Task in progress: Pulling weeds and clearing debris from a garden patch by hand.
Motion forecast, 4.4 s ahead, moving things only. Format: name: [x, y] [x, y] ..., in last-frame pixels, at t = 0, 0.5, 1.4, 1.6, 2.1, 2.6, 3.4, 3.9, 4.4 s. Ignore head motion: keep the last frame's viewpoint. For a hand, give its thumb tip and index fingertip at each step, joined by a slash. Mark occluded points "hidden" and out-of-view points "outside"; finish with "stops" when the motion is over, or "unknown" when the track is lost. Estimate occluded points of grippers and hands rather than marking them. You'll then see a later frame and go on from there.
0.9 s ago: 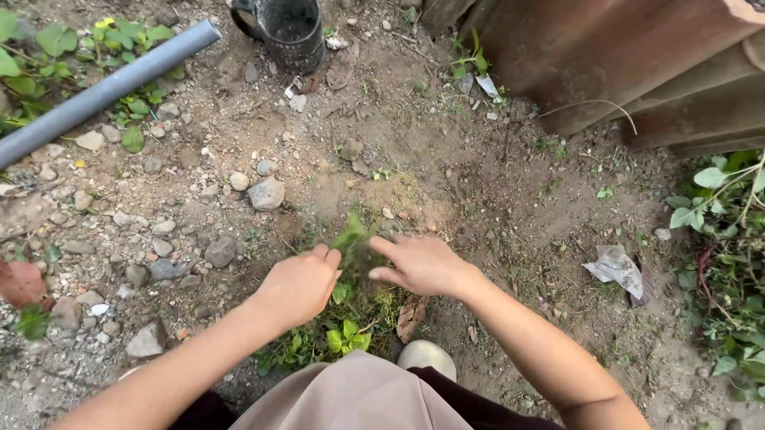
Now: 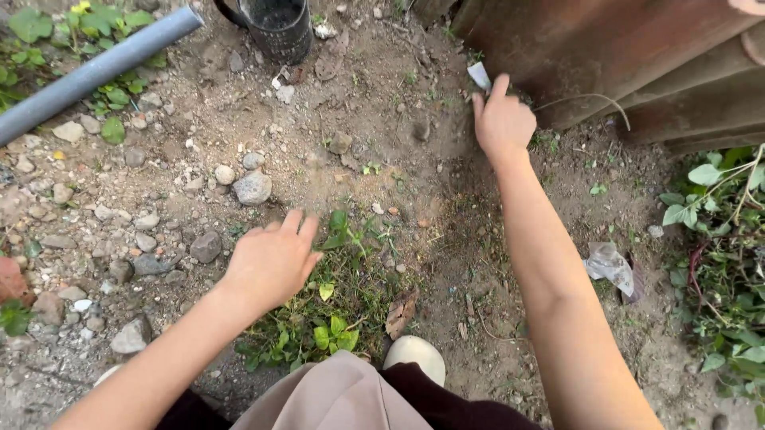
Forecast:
pile of pulled green weeds: [325, 301] [325, 301] [325, 301] [332, 340] [332, 294] [323, 282] [329, 300] [334, 296] [325, 284]
dry brown leaf: [400, 313] [400, 313] [400, 313] [400, 313] [379, 296] [357, 278] [373, 329] hidden hidden
left hand: [316, 256]/[306, 220] [305, 260]/[298, 221] [214, 277]/[199, 238] [256, 275]/[242, 228] [268, 328]/[241, 272] [273, 347]/[224, 300] [296, 353]/[244, 301] [329, 343]/[306, 269] [286, 348]/[268, 292]
right hand: [478, 96]/[503, 87] [514, 130]/[537, 118] [265, 305]/[287, 255] [242, 401]/[263, 345] [312, 300]/[340, 276] [308, 242]/[337, 215] [331, 411]/[388, 351] [323, 392]/[348, 318] [302, 314]/[334, 287]

